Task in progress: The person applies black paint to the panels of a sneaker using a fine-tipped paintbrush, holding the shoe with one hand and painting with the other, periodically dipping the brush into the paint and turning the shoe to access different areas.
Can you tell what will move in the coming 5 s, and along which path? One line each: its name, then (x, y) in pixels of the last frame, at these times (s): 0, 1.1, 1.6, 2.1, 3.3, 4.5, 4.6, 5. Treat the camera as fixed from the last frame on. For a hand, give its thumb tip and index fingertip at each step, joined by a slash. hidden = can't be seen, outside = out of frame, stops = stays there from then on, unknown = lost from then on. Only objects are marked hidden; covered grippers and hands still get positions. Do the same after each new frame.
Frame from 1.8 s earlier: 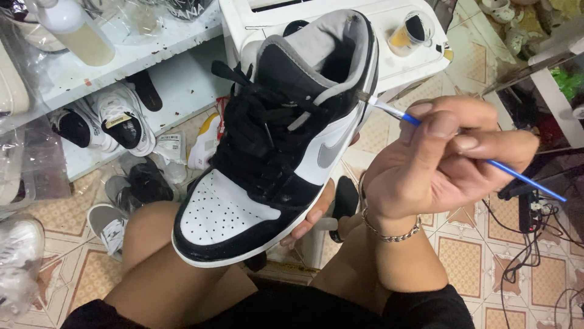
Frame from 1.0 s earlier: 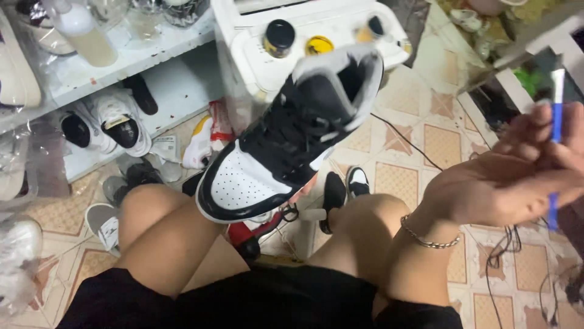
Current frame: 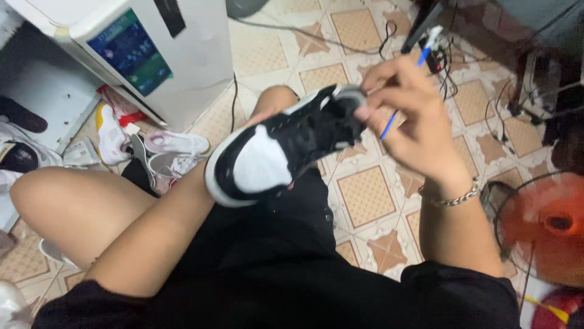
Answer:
black, white and grey sneaker: (287, 144) (381, 149) (375, 142) (375, 142) hidden hidden hidden hidden
black, white and grey sneaker: (309, 110) (309, 110) (309, 110) (321, 118) (258, 75) (222, 147) (224, 135) (227, 132)
blue-handled paintbrush: (411, 82) (415, 158) (354, 134) (347, 127) (358, 88) outside outside outside
right hand: (356, 115)/(372, 115) (403, 151)/(417, 148) (337, 140)/(340, 132) (330, 131)/(334, 128) (350, 94)/(309, 89) outside outside outside

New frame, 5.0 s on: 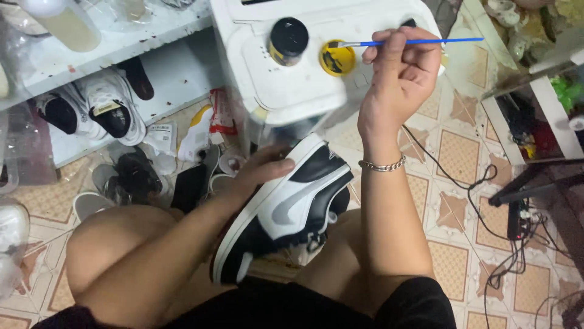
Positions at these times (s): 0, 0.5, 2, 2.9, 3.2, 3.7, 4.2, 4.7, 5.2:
black, white and grey sneaker: (285, 206) (285, 174) (277, 182) (275, 179) (273, 178) stops
blue-handled paintbrush: (406, 42) (379, 29) (396, 139) (378, 163) (371, 162) (370, 166) (369, 172) (375, 169) (365, 171)
left hand: (289, 163)/(301, 153) (288, 152)/(300, 140) (291, 156)/(297, 133) (291, 155)/(297, 135) (292, 157)/(295, 134) stops
right hand: (395, 37)/(405, 32) (355, 30)/(368, 17) (395, 137)/(402, 137) (358, 153)/(380, 161) (350, 155)/(370, 162) (346, 156)/(364, 162) (343, 159)/(365, 164) (347, 157)/(367, 164) (340, 161)/(360, 167)

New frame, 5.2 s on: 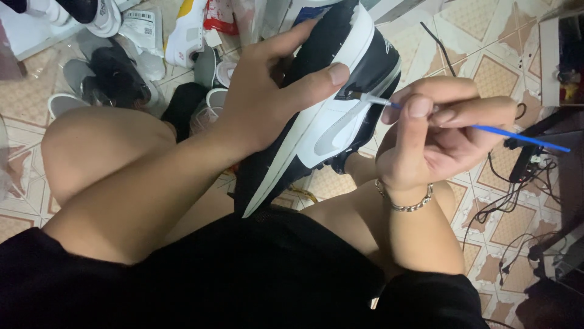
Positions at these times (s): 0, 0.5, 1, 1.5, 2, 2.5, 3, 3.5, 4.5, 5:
blue-handled paintbrush: (459, 122) (462, 130) (462, 128) (459, 127) (453, 136) (461, 131) (469, 126) (462, 137) (468, 138) (479, 128)
left hand: (339, 79)/(344, 30) (342, 79)/(341, 26) (343, 81)/(338, 27) (345, 83)/(338, 29) (346, 86)/(339, 36) (345, 86)/(339, 34) (346, 87)/(342, 31) (346, 92)/(338, 27) (350, 96)/(343, 37) (345, 90)/(337, 32)
right hand: (421, 96)/(451, 113) (418, 102)/(454, 119) (413, 101)/(452, 117) (409, 99)/(450, 116) (408, 101)/(447, 119) (416, 102)/(451, 121) (419, 96)/(453, 116) (419, 99)/(453, 120) (427, 98)/(457, 117) (432, 97)/(460, 118)

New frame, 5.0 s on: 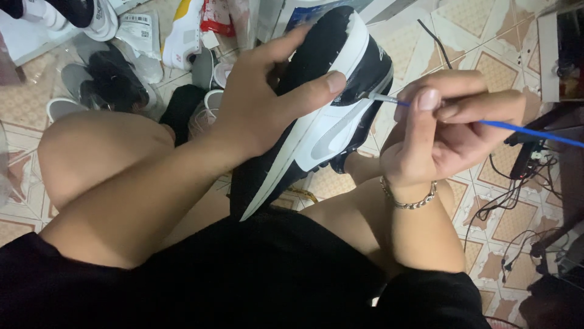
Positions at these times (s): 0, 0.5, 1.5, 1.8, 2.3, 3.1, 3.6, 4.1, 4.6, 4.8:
blue-handled paintbrush: (473, 120) (462, 130) (473, 129) (476, 125) (483, 120) (482, 122) (481, 120) (484, 123) (491, 107) (490, 91)
left hand: (336, 86)/(327, 29) (335, 88)/(327, 26) (332, 86)/(328, 25) (331, 89)/(324, 30) (330, 88)/(317, 22) (330, 90)/(318, 28) (328, 90)/(314, 25) (327, 91)/(315, 29) (327, 95)/(317, 32) (330, 93)/(317, 25)
right hand: (424, 91)/(453, 110) (422, 94)/(452, 116) (430, 95)/(458, 119) (431, 92)/(460, 115) (435, 90)/(458, 114) (436, 86)/(460, 112) (432, 87)/(456, 111) (437, 87)/(463, 112) (447, 82)/(482, 96) (445, 68)/(476, 86)

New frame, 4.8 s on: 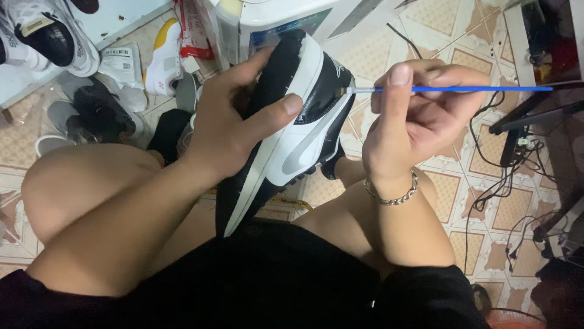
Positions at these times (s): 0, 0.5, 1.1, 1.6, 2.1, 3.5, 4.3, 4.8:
black, white and grey sneaker: (286, 133) (284, 135) (284, 134) (284, 137) (276, 144) (277, 141) (282, 135) (280, 136)
blue-handled paintbrush: (444, 90) (452, 108) (447, 116) (445, 109) outside (475, 19) (420, 107) (411, 124)
left hand: (294, 107)/(280, 45) (292, 107)/(279, 45) (295, 106)/(286, 51) (295, 109)/(277, 55) (284, 90)/(292, 66) (284, 92)/(291, 63) (288, 107)/(278, 49) (289, 111)/(284, 54)
right hand: (401, 72)/(431, 87) (401, 84)/(431, 100) (392, 89)/(426, 105) (395, 85)/(429, 100) outside outside/(482, 8) (382, 90)/(407, 106) (375, 98)/(404, 111)

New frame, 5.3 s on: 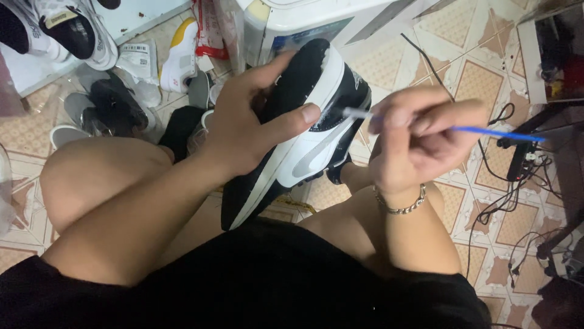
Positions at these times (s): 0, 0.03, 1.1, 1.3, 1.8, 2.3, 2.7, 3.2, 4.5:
blue-handled paintbrush: (439, 126) (434, 131) (450, 123) (449, 128) (455, 117) (456, 111) (454, 114) (460, 113) (458, 138)
left hand: (314, 118)/(307, 61) (313, 120)/(306, 63) (318, 125)/(309, 59) (317, 127)/(307, 57) (316, 131)/(304, 58) (318, 133)/(305, 63) (317, 136)/(307, 62) (316, 136)/(303, 63) (307, 122)/(304, 64)
right hand: (399, 106)/(430, 121) (397, 111)/(429, 125) (408, 103)/(433, 121) (411, 103)/(437, 120) (424, 96)/(448, 112) (422, 93)/(444, 110) (424, 94)/(446, 112) (426, 91)/(447, 108) (417, 109)/(443, 130)

